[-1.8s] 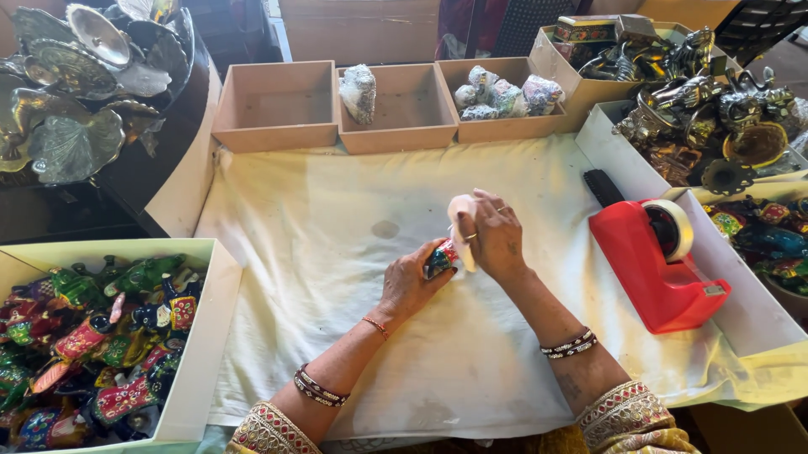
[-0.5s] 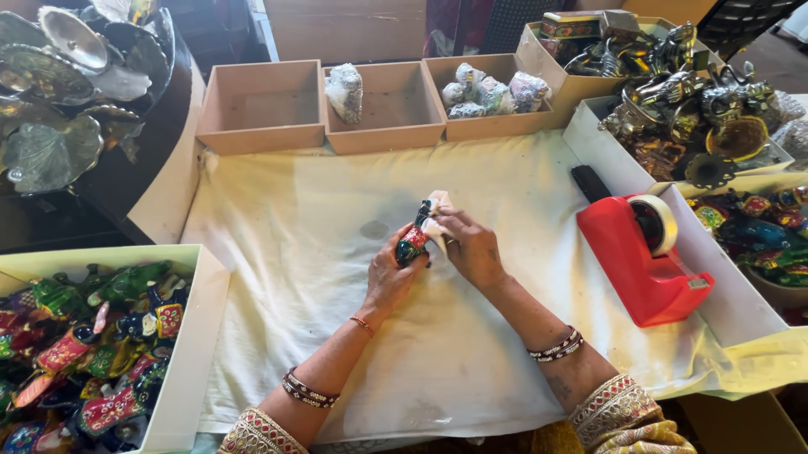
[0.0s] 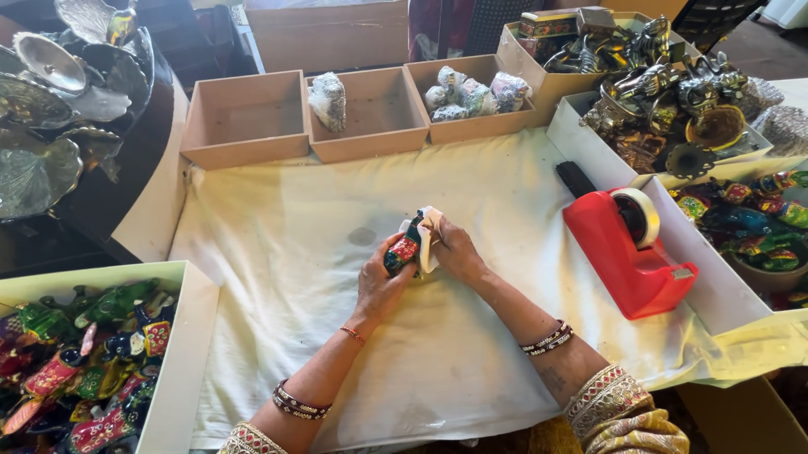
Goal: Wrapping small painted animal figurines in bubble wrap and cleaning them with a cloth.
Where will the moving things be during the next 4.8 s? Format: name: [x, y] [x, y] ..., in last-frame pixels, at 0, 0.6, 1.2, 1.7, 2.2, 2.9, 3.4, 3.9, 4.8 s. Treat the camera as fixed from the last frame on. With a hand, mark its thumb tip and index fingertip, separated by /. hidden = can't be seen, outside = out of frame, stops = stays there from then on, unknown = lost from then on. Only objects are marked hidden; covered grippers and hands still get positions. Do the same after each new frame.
dark green painted horse figurine: [404, 248] [406, 259] [396, 250] [402, 245] [407, 264] [400, 241] [405, 225] [401, 249] [407, 252]
pale pink cleaning cloth: [428, 235] [432, 229] [425, 232] [444, 221] [412, 234] [421, 231] [418, 225] [419, 239] [438, 222]
left hand: [414, 262]/[403, 233] [418, 263]/[413, 247] [407, 252]/[403, 238] [411, 254]/[399, 233] [422, 269]/[413, 249] [404, 246]/[401, 225] [400, 244]/[394, 221] [396, 243]/[385, 233] [403, 252]/[392, 239]
right hand: [433, 238]/[421, 222] [436, 215]/[421, 224] [424, 229]/[414, 227] [448, 219]/[444, 221] [415, 235]/[414, 220] [430, 223]/[425, 215] [415, 246]/[415, 224] [441, 240]/[418, 220] [434, 231]/[446, 218]

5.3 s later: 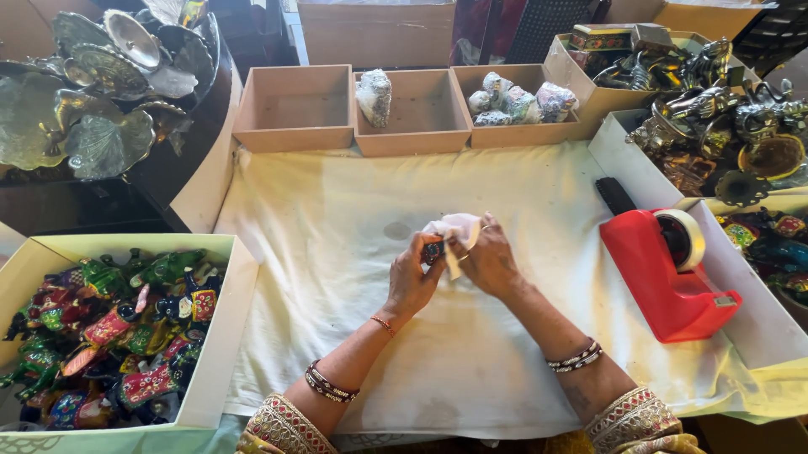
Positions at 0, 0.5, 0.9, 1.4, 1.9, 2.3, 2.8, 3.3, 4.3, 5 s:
dark green painted horse figurine: [434, 250] [429, 256] [448, 246] [438, 237] [438, 242] [439, 235] [439, 227] [439, 228] [476, 203] [484, 197]
pale pink cleaning cloth: [457, 233] [446, 235] [478, 218] [506, 204] [562, 210] stops
left hand: [445, 259]/[435, 239] [441, 256]/[435, 245] [449, 255]/[443, 236] [453, 254]/[435, 228] [444, 263]/[438, 221] [438, 261]/[436, 215] [436, 262]/[441, 215] [432, 259]/[438, 219] stops
right hand: [451, 242]/[449, 228] [441, 247]/[436, 233] [476, 220]/[475, 217] [505, 220]/[522, 186] [443, 257]/[446, 225] [447, 253]/[442, 221] [454, 248]/[448, 215] [495, 206]/[509, 187] [480, 219]/[491, 197] [465, 227]/[469, 217]

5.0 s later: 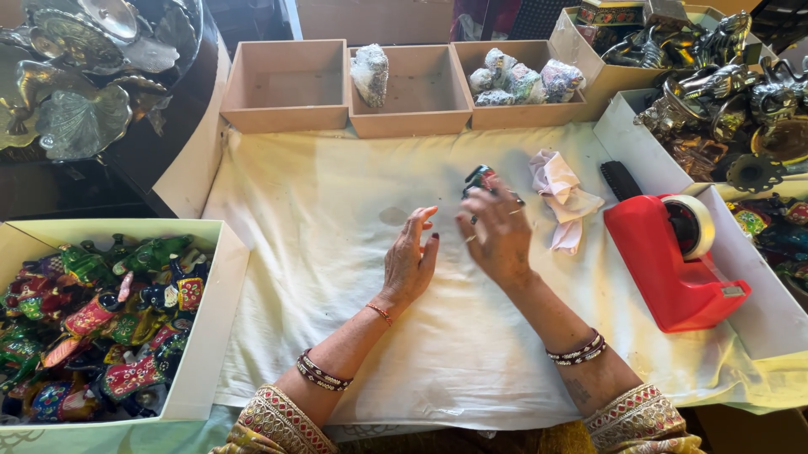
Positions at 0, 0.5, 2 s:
dark green painted horse figurine: [482, 183] [504, 199] [504, 199]
left hand: [434, 238]/[433, 207] [439, 239]/[436, 241] outside
right hand: [463, 215]/[467, 203] [422, 287]/[422, 276] [436, 238]/[431, 212]

